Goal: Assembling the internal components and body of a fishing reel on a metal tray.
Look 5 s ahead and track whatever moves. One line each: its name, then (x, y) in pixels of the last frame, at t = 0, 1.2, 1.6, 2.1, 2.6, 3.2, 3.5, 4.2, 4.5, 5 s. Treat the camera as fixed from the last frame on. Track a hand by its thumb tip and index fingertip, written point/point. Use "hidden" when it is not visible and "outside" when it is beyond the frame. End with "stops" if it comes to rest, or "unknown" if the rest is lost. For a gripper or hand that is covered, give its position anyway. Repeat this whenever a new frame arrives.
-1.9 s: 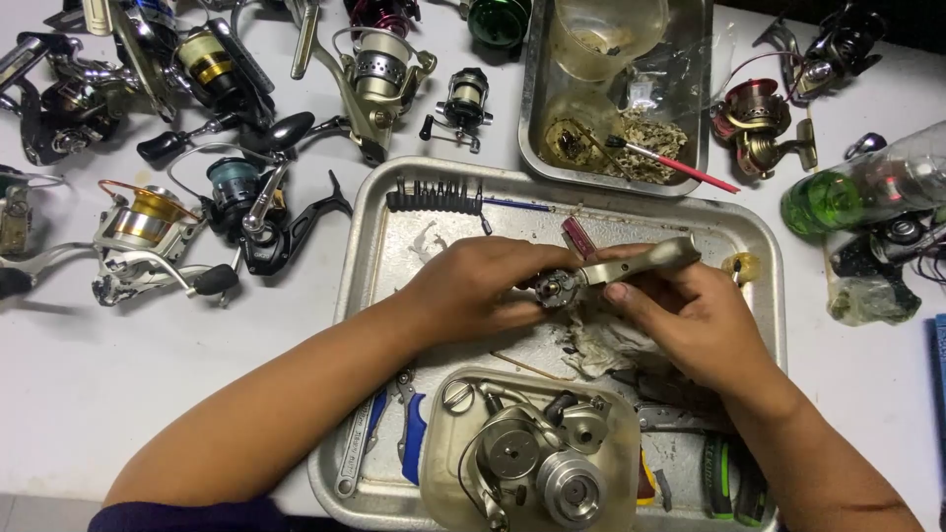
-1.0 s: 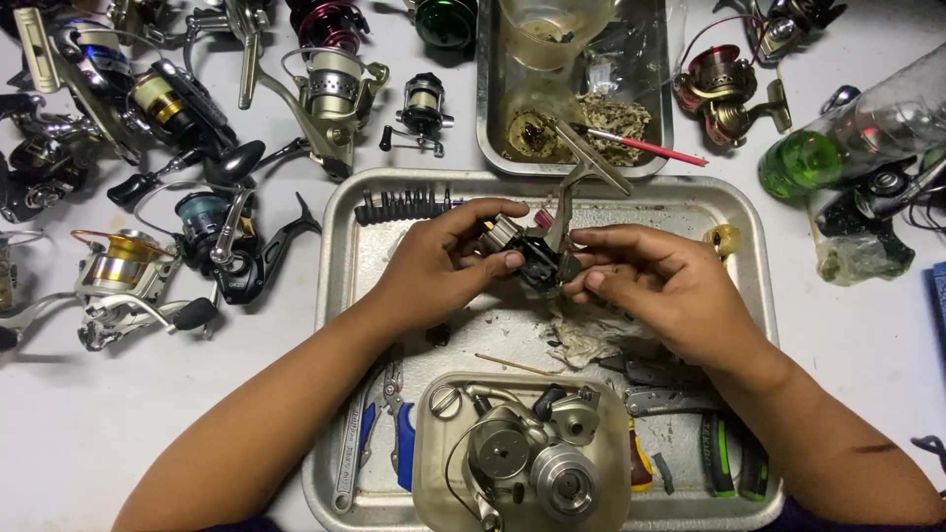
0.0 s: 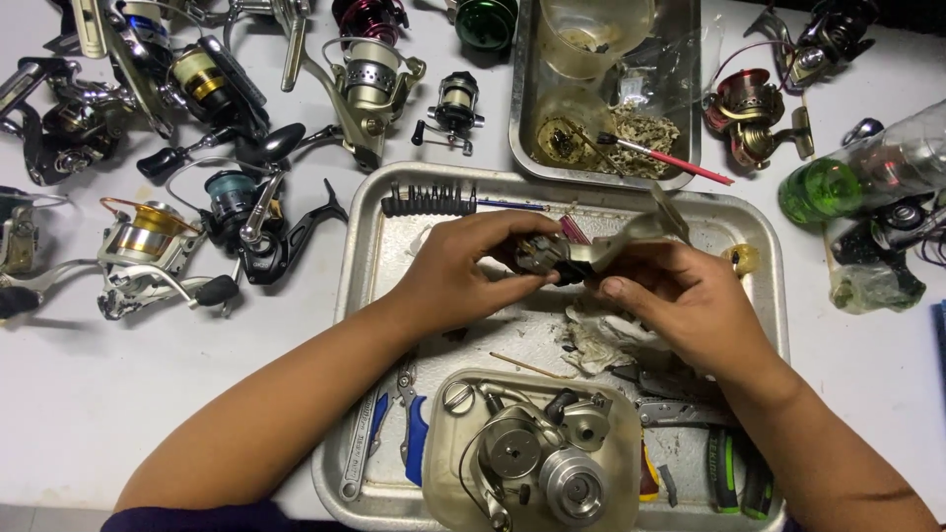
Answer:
open silver fishing reel body: (573, 257) (575, 277) (577, 278) (581, 276) (585, 275) (585, 270) (584, 270) (582, 276) stops
left hand: (547, 277)/(556, 222) (551, 297)/(562, 267) (553, 304)/(566, 270) (555, 304)/(568, 273) (556, 304)/(569, 269) (553, 296)/(572, 263) (554, 299)/(570, 266) (561, 306)/(563, 261) (564, 311)/(565, 264) (565, 315)/(565, 268)
right hand: (607, 290)/(606, 253) (609, 275)/(588, 241) (609, 281)/(587, 246) (608, 278)/(588, 247) (612, 274)/(590, 244) (614, 268)/(591, 240) (609, 270)/(586, 242) (615, 285)/(592, 255) (622, 282)/(601, 255) (615, 282)/(592, 252)

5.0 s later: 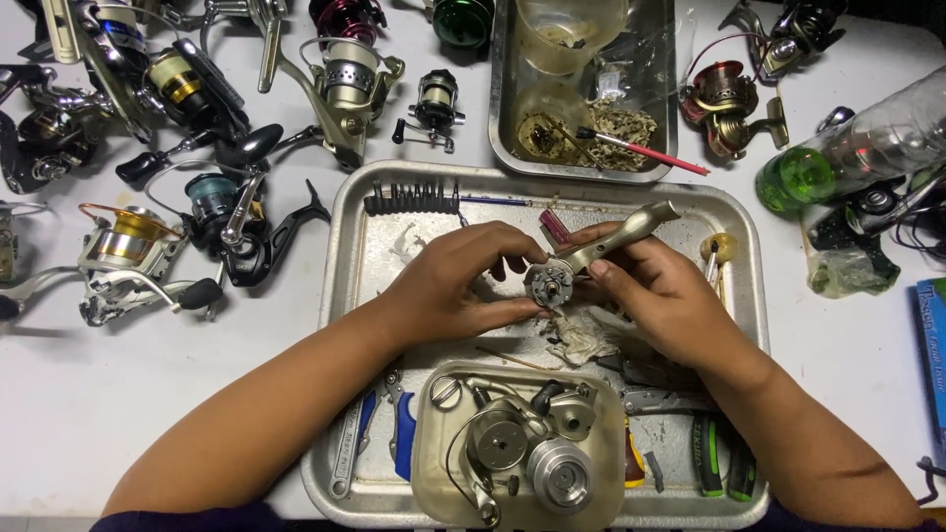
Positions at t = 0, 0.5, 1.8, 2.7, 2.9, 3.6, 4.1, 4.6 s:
right hand: (595, 272)/(573, 244) (596, 268)/(573, 240) (606, 275)/(592, 238) (604, 262)/(593, 211) (608, 258)/(593, 206) (603, 260)/(588, 212) (602, 258)/(584, 215) (601, 259)/(585, 220)

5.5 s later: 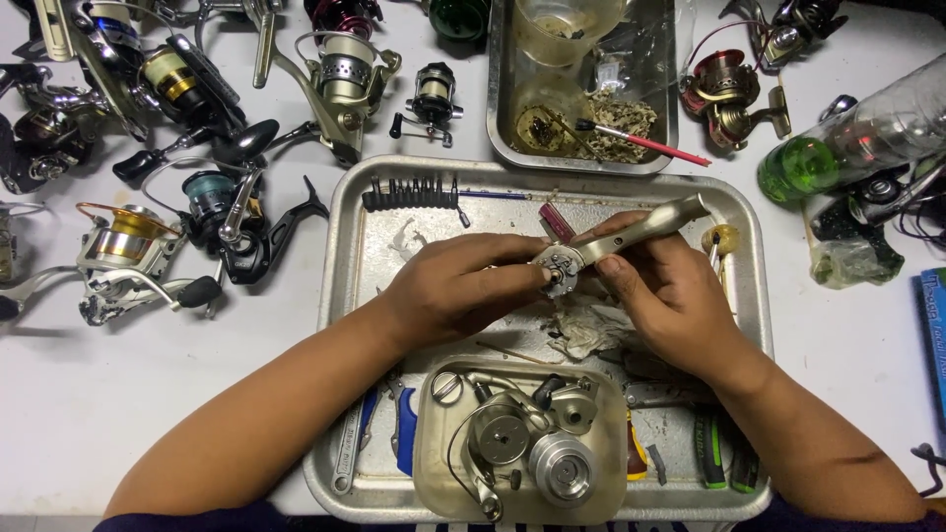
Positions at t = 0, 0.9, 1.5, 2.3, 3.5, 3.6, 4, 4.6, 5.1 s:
open silver fishing reel body: (576, 262) (575, 268) (556, 264) (556, 275) (555, 284) (554, 284) (544, 267) (547, 252) (557, 257)
left hand: (534, 286)/(547, 279) (550, 304)/(560, 261) (540, 298)/(562, 243) (537, 306)/(566, 258) (523, 306)/(564, 266) (524, 309)/(563, 265) (523, 295)/(554, 249) (524, 252)/(550, 205) (517, 250)/(538, 267)
right hand: (610, 253)/(599, 230) (605, 253)/(590, 225) (584, 280)/(571, 240) (587, 285)/(593, 279) (585, 295)/(582, 272) (581, 299)/(583, 276) (575, 288)/(584, 279) (595, 268)/(581, 271) (607, 268)/(602, 281)

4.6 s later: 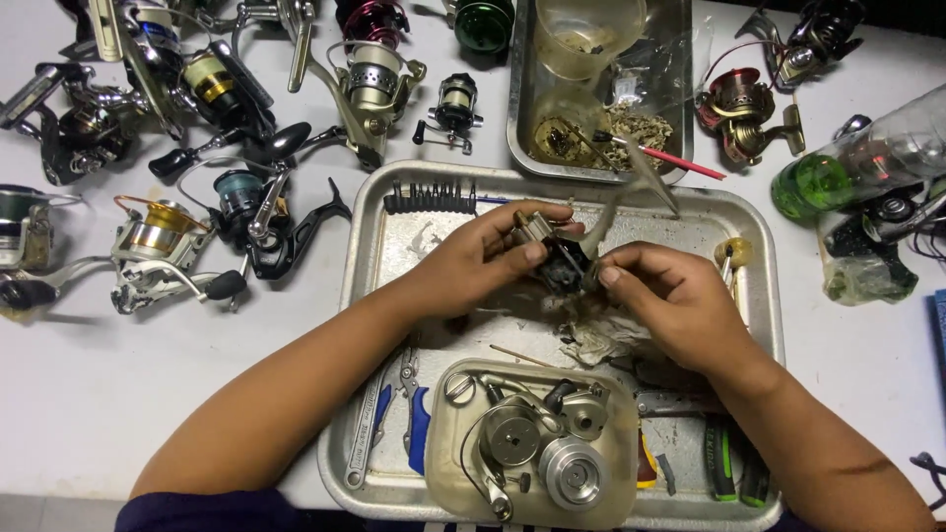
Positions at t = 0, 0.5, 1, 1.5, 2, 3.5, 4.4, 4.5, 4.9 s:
open silver fishing reel body: (565, 256) (573, 261) (585, 252) (598, 240) (596, 245) (592, 247) stops
left hand: (544, 253)/(569, 209) (535, 252)/(555, 270) (544, 261)/(558, 265) (541, 244)/(553, 213) (529, 243)/(532, 239) (537, 259)/(548, 241) (533, 242)/(533, 232) (532, 241)/(532, 231) (530, 236)/(526, 240)
right hand: (610, 273)/(597, 276) (623, 273)/(618, 286) (637, 254)/(623, 259) (624, 265)/(619, 224) (621, 262)/(614, 226) (616, 261)/(606, 227) (615, 258)/(610, 222) (615, 258)/(609, 222) (613, 261)/(602, 228)

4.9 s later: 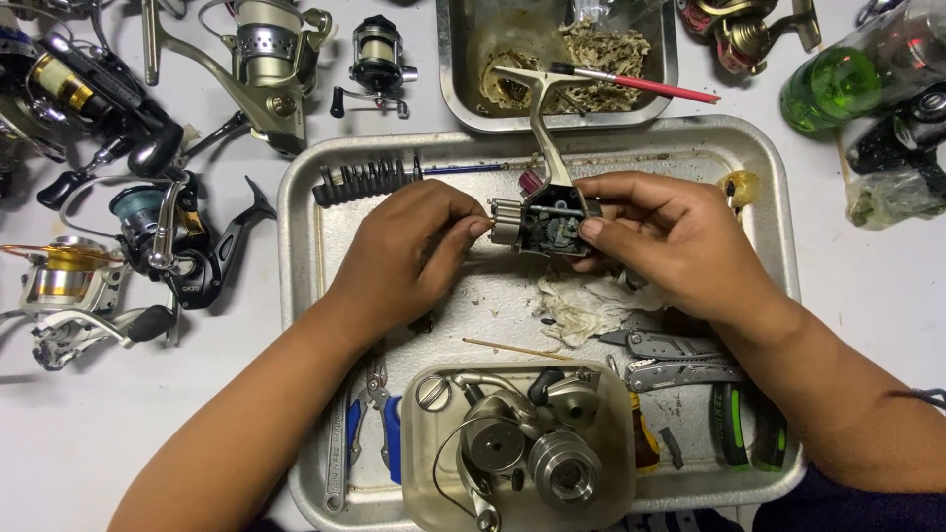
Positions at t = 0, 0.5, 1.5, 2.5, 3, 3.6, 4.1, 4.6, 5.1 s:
right hand: (586, 236)/(572, 194) (586, 234)/(572, 191) (590, 232)/(574, 188) (588, 232)/(572, 185) (586, 237)/(572, 188) (587, 233)/(578, 179) (584, 231)/(578, 181) (587, 228)/(580, 184) (591, 224)/(586, 179)

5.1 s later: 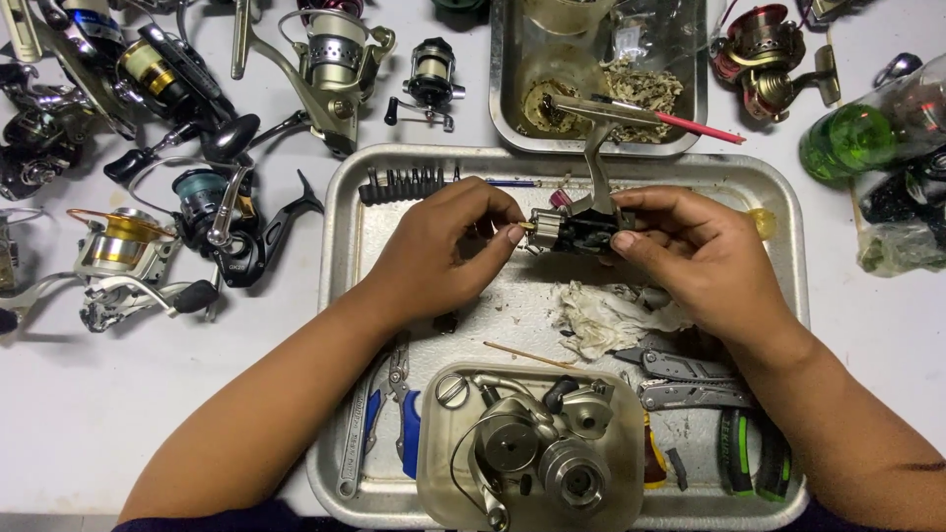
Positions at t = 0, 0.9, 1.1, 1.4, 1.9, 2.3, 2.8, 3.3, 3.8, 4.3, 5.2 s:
open silver fishing reel body: (585, 228) (584, 228) (585, 228) (586, 228) (586, 230) (586, 231) (575, 236) (570, 243) (573, 239) (571, 241) (586, 234)
right hand: (618, 243)/(617, 201) (616, 245)/(613, 203) (615, 245)/(614, 203) (616, 247)/(614, 205) (617, 247)/(614, 205) (619, 250)/(614, 205) (611, 259)/(612, 211) (602, 278)/(610, 224) (606, 265)/(616, 218) (602, 272)/(613, 221) (620, 252)/(618, 207)

